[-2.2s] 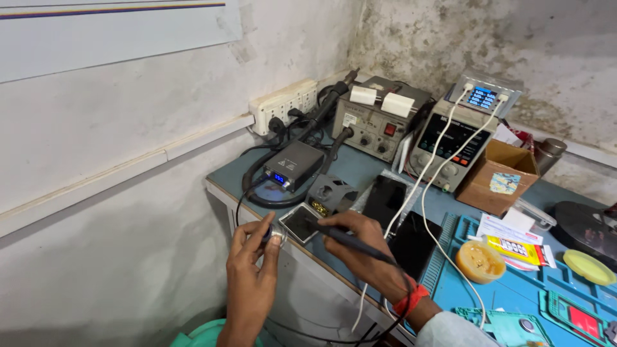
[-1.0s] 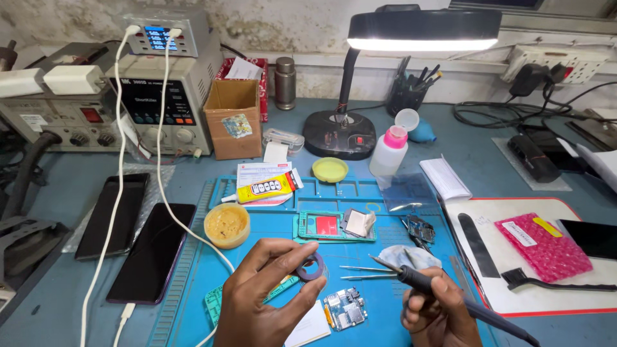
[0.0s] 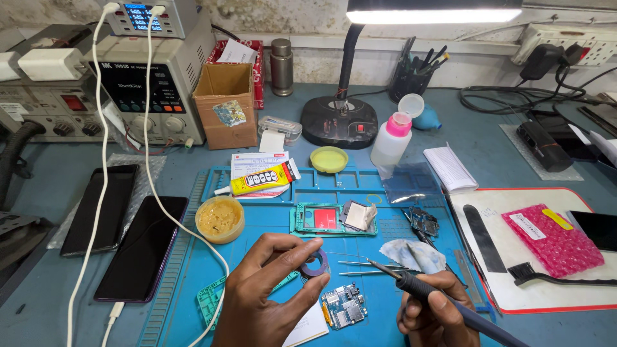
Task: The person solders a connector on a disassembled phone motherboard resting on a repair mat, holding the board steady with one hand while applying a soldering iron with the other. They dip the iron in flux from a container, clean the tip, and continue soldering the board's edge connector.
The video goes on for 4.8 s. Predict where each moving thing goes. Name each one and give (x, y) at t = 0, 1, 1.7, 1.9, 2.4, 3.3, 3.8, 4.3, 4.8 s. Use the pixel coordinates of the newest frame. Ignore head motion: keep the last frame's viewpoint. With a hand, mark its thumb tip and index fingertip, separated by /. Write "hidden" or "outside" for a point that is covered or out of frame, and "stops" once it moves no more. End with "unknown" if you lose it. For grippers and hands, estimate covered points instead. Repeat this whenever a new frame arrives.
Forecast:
soldering iron: (436, 298) (434, 298) (453, 296) (453, 293) (453, 293) (454, 295) (462, 305) outside outside
purple solder wire spool: (312, 263) (314, 266) (271, 230) (279, 222) hidden hidden (268, 222) stops
left hand: (325, 281)/(320, 241) (324, 284)/(320, 242) (282, 246)/(272, 215) (287, 232)/(279, 209) (271, 220)/(276, 209) (281, 241)/(287, 212) (312, 346)/(314, 316) (407, 286)/(413, 276) (481, 254)/(484, 252)
right hand: (440, 292)/(420, 282) (437, 293)/(420, 285) (465, 296)/(444, 283) (466, 296)/(446, 282) (466, 295)/(447, 283) (466, 296)/(449, 282) (477, 311)/(462, 298) outside outside

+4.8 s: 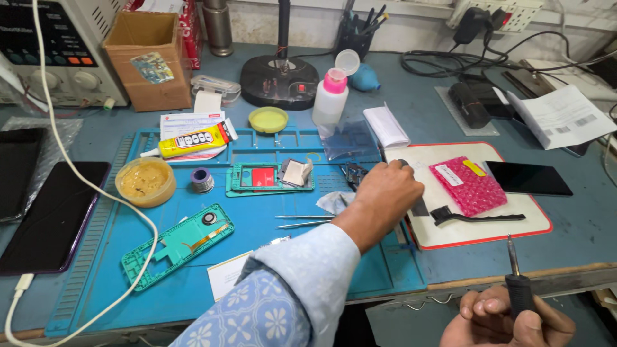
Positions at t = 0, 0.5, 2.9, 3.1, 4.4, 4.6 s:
soldering iron: (521, 294) (519, 295) (377, 244) (359, 257) (347, 269) (344, 271)
thin black-handled metal spatula: hidden hidden hidden (188, 319) (125, 276) (117, 314)
left hand: (403, 197)/(406, 195) (381, 192)/(388, 194) unknown
right hand: (535, 309)/(515, 312) (527, 309)/(522, 312) (381, 249)/(383, 243) (357, 257)/(361, 244) (340, 266)/(347, 253) (336, 268)/(342, 257)

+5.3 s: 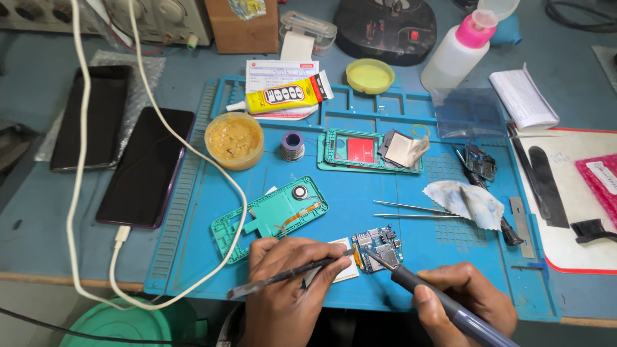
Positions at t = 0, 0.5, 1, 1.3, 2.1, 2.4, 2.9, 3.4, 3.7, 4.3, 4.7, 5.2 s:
soldering iron: (432, 295) (423, 293) (421, 293) stops
left hand: (349, 262)/(338, 251) (346, 255)/(336, 247) (346, 254)/(335, 247) (345, 253)/(335, 247) (345, 257)/(335, 249) (344, 257)/(335, 248) (344, 257)/(336, 250) (346, 262)/(337, 254) (346, 265)/(340, 258) (347, 267)/(340, 258) (347, 268)/(340, 260) (347, 269)/(343, 262)
right hand: (423, 288)/(426, 281) (414, 285)/(421, 276) (411, 286)/(419, 277) (410, 288)/(417, 276) (408, 289)/(416, 276) stops

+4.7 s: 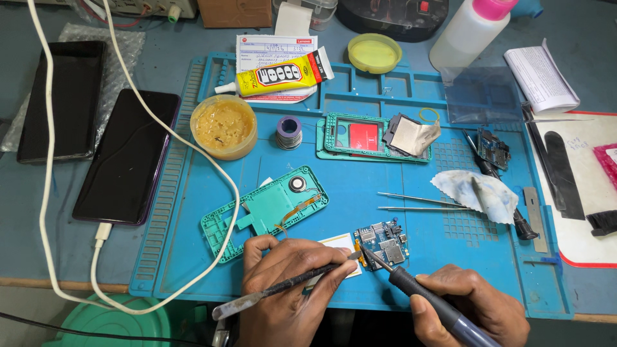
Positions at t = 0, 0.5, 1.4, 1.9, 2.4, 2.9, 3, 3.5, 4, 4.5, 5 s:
soldering iron: (427, 299) (427, 298) (425, 296) (426, 299) (429, 301) (433, 311) stops
thin black-handled metal spatula: (285, 284) (285, 285) (286, 286) (286, 289) (286, 291) (286, 299) stops
left hand: (351, 270)/(344, 263) (352, 271)/(347, 265) (351, 274)/(348, 267) (353, 274)/(344, 265) (353, 274)/(344, 268) (353, 280)/(343, 269) (353, 281)/(343, 270) (354, 283)/(345, 270) (354, 284)/(345, 271) (354, 284)/(345, 271) (353, 279)/(345, 268)
right hand: (414, 291)/(423, 276) (415, 293)/(424, 280) (414, 291)/(423, 279) (416, 294)/(424, 280) (418, 297)/(425, 282) (427, 299)/(435, 288) (428, 300)/(436, 290) (424, 304)/(433, 292) stops

